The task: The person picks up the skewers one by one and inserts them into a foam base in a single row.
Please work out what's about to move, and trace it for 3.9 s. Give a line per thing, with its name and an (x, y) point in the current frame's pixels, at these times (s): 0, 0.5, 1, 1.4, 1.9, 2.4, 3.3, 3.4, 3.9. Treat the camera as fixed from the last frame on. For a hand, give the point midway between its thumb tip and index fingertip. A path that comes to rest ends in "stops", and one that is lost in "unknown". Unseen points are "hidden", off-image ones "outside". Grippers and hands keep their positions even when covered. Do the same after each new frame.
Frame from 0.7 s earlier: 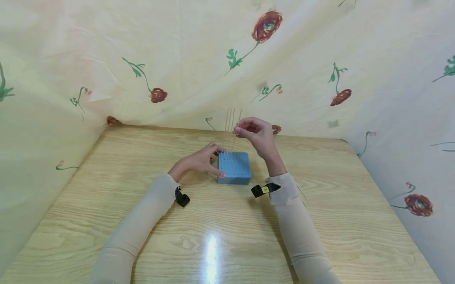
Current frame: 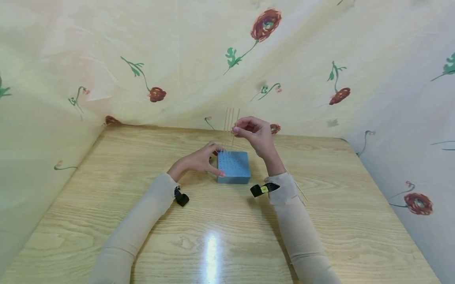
right hand: (242, 128) (243, 128) (243, 128) (250, 126) (269, 135) (290, 153) (294, 167) (294, 168) (298, 168)

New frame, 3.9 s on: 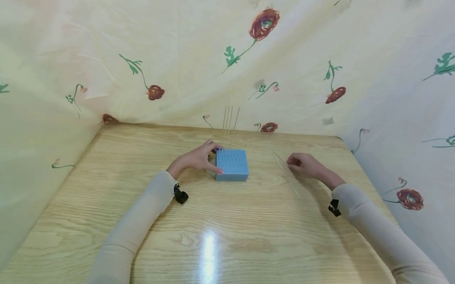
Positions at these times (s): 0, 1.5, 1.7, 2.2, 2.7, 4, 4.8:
dark-tipped wooden skewer: (294, 172) (296, 168) (296, 169) (295, 166) (295, 162) (276, 137) (260, 120)
right hand: (295, 166) (299, 168) (299, 168) (298, 165) (297, 160) (282, 132) (266, 119)

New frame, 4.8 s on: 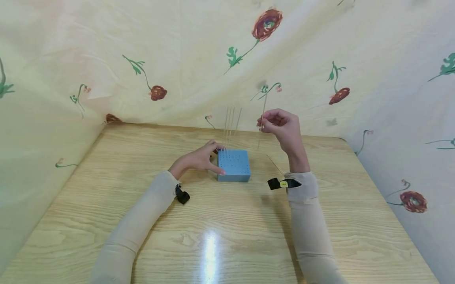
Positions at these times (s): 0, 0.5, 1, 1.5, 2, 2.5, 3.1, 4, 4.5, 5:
dark-tipped wooden skewer: (262, 121) (257, 122) (253, 123) (251, 125) (247, 125) (245, 127) (243, 128) stops
right hand: (269, 120) (264, 121) (260, 122) (257, 122) (254, 124) (252, 125) (251, 127) stops

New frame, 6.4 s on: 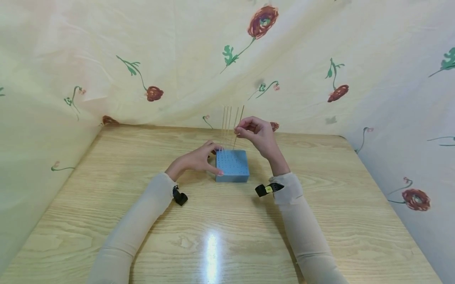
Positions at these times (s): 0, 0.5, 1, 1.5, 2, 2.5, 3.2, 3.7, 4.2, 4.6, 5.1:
right hand: (245, 129) (245, 129) (245, 129) (244, 129) (244, 129) (245, 130) (246, 129) (249, 126) (258, 123) (266, 130) (278, 151)

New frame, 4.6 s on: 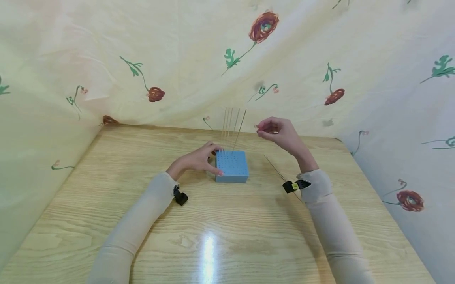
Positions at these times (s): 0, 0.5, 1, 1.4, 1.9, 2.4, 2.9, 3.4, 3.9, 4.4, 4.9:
thin wooden skewer: (282, 177) (282, 177) (282, 177) (284, 177) (285, 177) (287, 175) (288, 173) stops
right hand: (265, 131) (277, 152) (282, 165) (284, 166) (283, 166) (285, 166) (288, 166) (288, 164) (290, 165) stops

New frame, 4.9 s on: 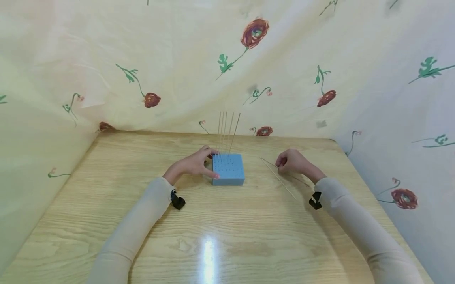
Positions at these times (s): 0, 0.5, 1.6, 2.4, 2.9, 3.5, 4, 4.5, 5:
thin wooden skewer: (285, 171) (284, 170) (273, 155) (258, 148) (252, 139) (250, 134) (246, 133) stops
right hand: (286, 169) (286, 168) (278, 153) (262, 141) (257, 137) (256, 133) (253, 133) stops

